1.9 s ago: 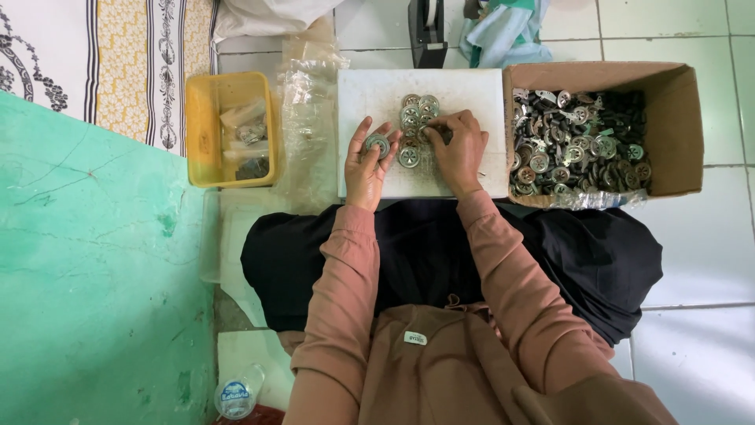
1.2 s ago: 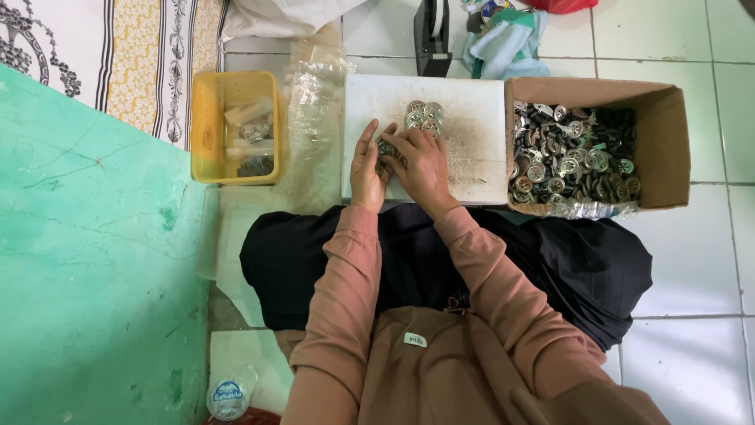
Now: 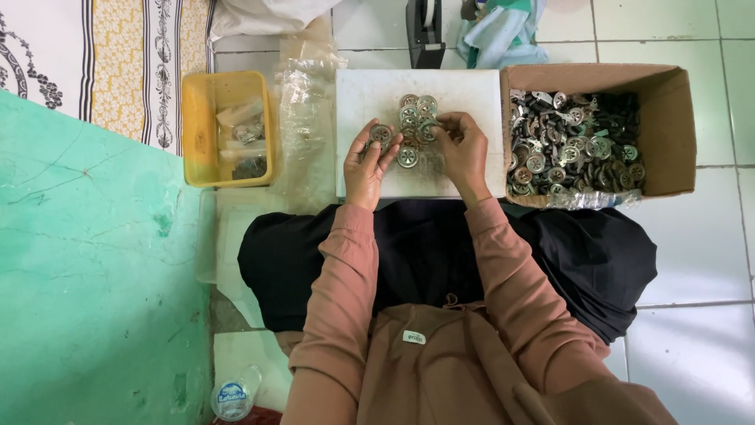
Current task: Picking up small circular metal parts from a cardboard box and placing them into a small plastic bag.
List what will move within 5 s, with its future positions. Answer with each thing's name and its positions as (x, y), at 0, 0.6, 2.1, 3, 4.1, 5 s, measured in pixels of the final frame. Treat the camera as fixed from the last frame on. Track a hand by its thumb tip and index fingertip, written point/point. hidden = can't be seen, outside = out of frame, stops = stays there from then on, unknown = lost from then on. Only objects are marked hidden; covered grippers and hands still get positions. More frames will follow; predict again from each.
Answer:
round perforated metal disc: hidden hidden hidden (368, 162) hidden (386, 147)
round perforated metal disc: hidden hidden hidden hidden (381, 149) (430, 165)
round perforated metal disc: hidden hidden (379, 147) (405, 171) hidden (412, 161)
left hand: (380, 143)/(377, 122) (378, 145)/(375, 122) (368, 141)/(371, 119) (353, 141)/(364, 118) (368, 144)/(377, 124) (380, 146)/(382, 127)
right hand: (431, 128)/(437, 121) (424, 140)/(430, 133) (419, 146)/(423, 139) (404, 169)/(411, 159) (384, 148)/(390, 139) (432, 161)/(436, 156)

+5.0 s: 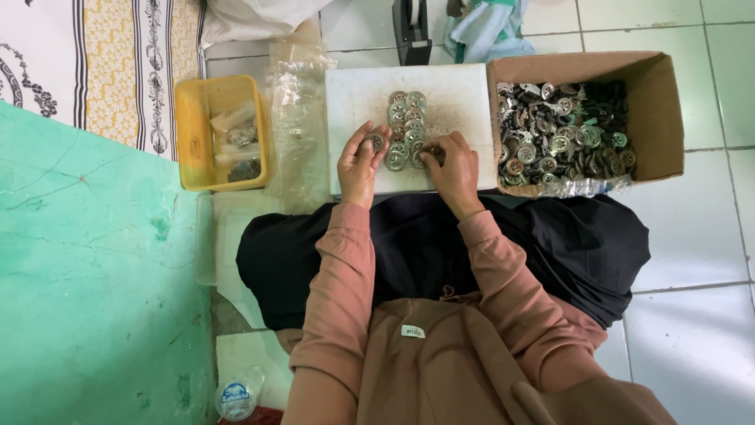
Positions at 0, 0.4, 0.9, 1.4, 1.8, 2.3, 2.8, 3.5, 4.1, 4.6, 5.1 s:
round perforated metal disc: (375, 142) (397, 161) (399, 172) (398, 173) (401, 175) (398, 167) (400, 166) hidden hidden (404, 166) (404, 166)
left hand: (370, 141)/(371, 122) (398, 160)/(398, 146) (389, 169)/(394, 158) (396, 173)/(397, 162) (403, 181)/(398, 161) (394, 168)/(393, 156) (392, 164)/(384, 156) (433, 173)/(396, 124) (436, 152)/(395, 110) (400, 146)/(398, 121) (401, 143)/(399, 116)
right hand: (422, 154)/(425, 148) (404, 163)/(407, 157) (404, 169)/(403, 162) (402, 173)/(404, 166) (407, 172)/(406, 162) (428, 161)/(427, 158) (427, 169)/(437, 153) (424, 141)/(432, 104) (419, 120)/(416, 88) (424, 147)/(428, 129) (413, 149)/(416, 115)

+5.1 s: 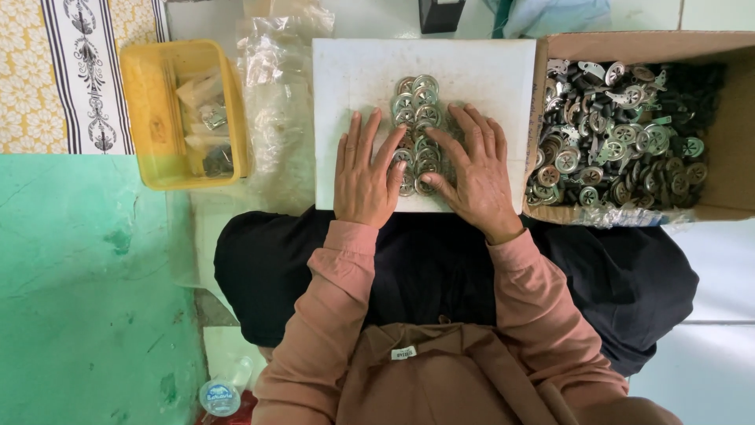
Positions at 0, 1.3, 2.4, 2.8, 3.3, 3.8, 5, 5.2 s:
small clear plastic bag: hidden hidden (284, 112) (268, 116) (289, 201) (339, 267) (432, 380) (419, 337)
left hand: (403, 161)/(404, 124) (401, 188)/(383, 147) (294, 147)/(290, 128) (282, 151)/(292, 131) (209, 205)/(265, 159) (298, 224)/(312, 224) (415, 359)/(405, 340) (358, 324)/(350, 314)
right hand: (417, 177)/(426, 128) (417, 184)/(434, 125) (308, 97)/(290, 71) (276, 84)/(273, 80) (320, 231)/(314, 232) (369, 338)/(369, 322) (447, 343)/(455, 308) (427, 356)/(424, 314)

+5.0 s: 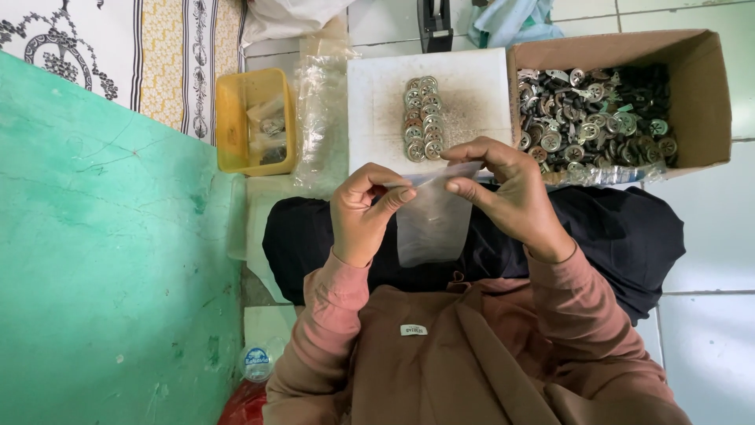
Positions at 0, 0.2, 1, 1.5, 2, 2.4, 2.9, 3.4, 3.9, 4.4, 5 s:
small clear plastic bag: (433, 216) (423, 196) (416, 178) (417, 172) (419, 175) (423, 232) (430, 231) (381, 172) (374, 146) (389, 152) (372, 141)
round perforated metal disc: (433, 150) (433, 150) (433, 150) (433, 150) (433, 150) (433, 150) (433, 150) (433, 150) (435, 144) (386, 114) hidden
left hand: (418, 188)/(411, 182) (378, 161)/(372, 165) (437, 190)/(417, 138) (430, 186)/(413, 181) (428, 189)/(407, 189) (401, 202)/(425, 166) (425, 210)/(427, 204) (371, 161)/(389, 167) (371, 138)/(383, 143) (382, 122)/(382, 136) (367, 109)/(365, 111)
right hand: (441, 185)/(444, 155) (433, 229)/(428, 196) (438, 173)/(440, 159) (438, 166)/(449, 159) (432, 170)/(442, 164) (432, 187)/(435, 187) (441, 205)/(443, 203) (439, 130)/(440, 110) (436, 147)/(440, 136) (386, 108)/(377, 97) (410, 157)/(417, 126)

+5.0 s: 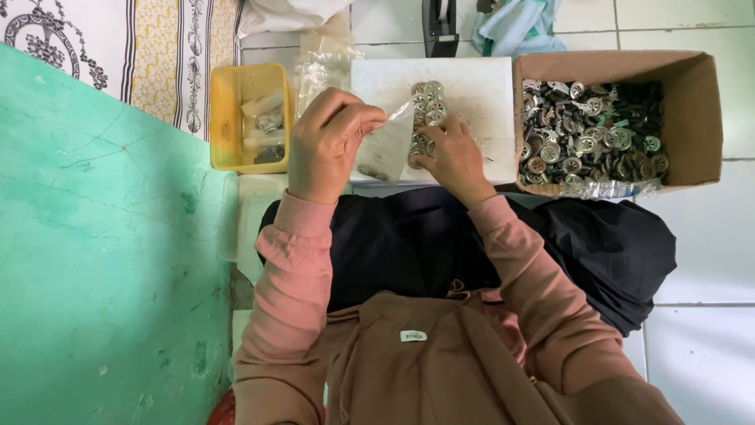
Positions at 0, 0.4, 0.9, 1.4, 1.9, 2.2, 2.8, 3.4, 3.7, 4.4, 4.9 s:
small clear plastic bag: (386, 146) (407, 127) (404, 137) (405, 137) (409, 136) (403, 146) (396, 141) (407, 136) (405, 140) (395, 145) (399, 131)
round perforated metal disc: (416, 159) (425, 152) (428, 150) (441, 136) (446, 83) (406, 103) hidden hidden hidden hidden hidden
round perforated metal disc: (437, 142) (437, 142) (437, 142) (437, 142) (437, 142) (437, 142) (437, 142) (439, 135) (445, 100) (399, 127) hidden
left hand: (381, 112)/(382, 115) (393, 103)/(395, 105) (391, 106)/(395, 114) (394, 105)/(402, 115) (402, 112)/(403, 118) (398, 110)/(399, 121) (391, 112)/(391, 113) (393, 109)/(401, 109) (391, 110)/(399, 118) (384, 107)/(392, 115) (382, 108)/(386, 114)
right hand: (412, 161)/(420, 130) (418, 163)/(426, 143) (424, 162)/(428, 141) (433, 141)/(433, 130) (436, 78)/(460, 54) (397, 94)/(405, 85) (407, 121)/(402, 102) (431, 146)/(440, 128) (443, 99)/(450, 83) (403, 115)/(390, 104) (424, 135)/(440, 118)

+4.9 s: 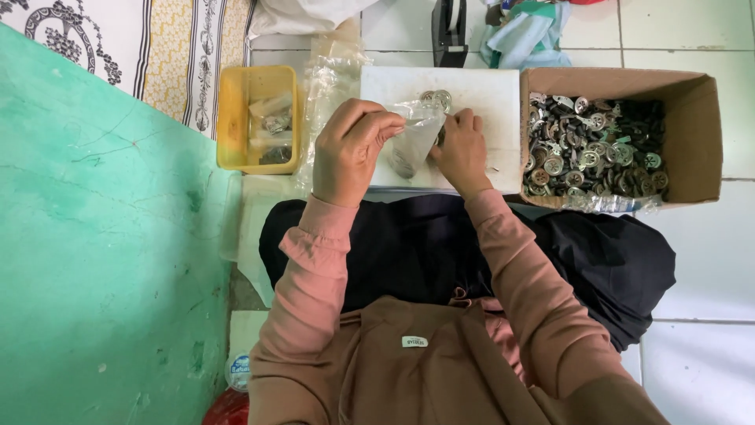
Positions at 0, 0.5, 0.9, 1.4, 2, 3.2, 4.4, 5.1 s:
small clear plastic bag: (413, 138) (417, 139) (417, 150) (399, 156) (412, 134) (422, 156) (487, 146) (545, 137)
round perforated metal disc: (440, 137) (451, 138) (439, 94) hidden hidden hidden hidden hidden
round perforated metal disc: hidden hidden hidden (440, 138) (439, 129) (427, 123) hidden hidden
left hand: (398, 115)/(401, 121) (402, 118)/(406, 124) (410, 125)/(408, 128) (400, 121)/(398, 127) (399, 115)/(398, 123) (418, 130)/(420, 133) (439, 180)/(438, 164) (422, 189)/(420, 171)
right hand: (431, 143)/(447, 126) (438, 147)/(452, 137) (437, 97)/(438, 81) (406, 156)/(408, 131) (429, 135)/(441, 108) (438, 122)/(422, 120) (549, 112)/(549, 109) (619, 113)/(615, 106)

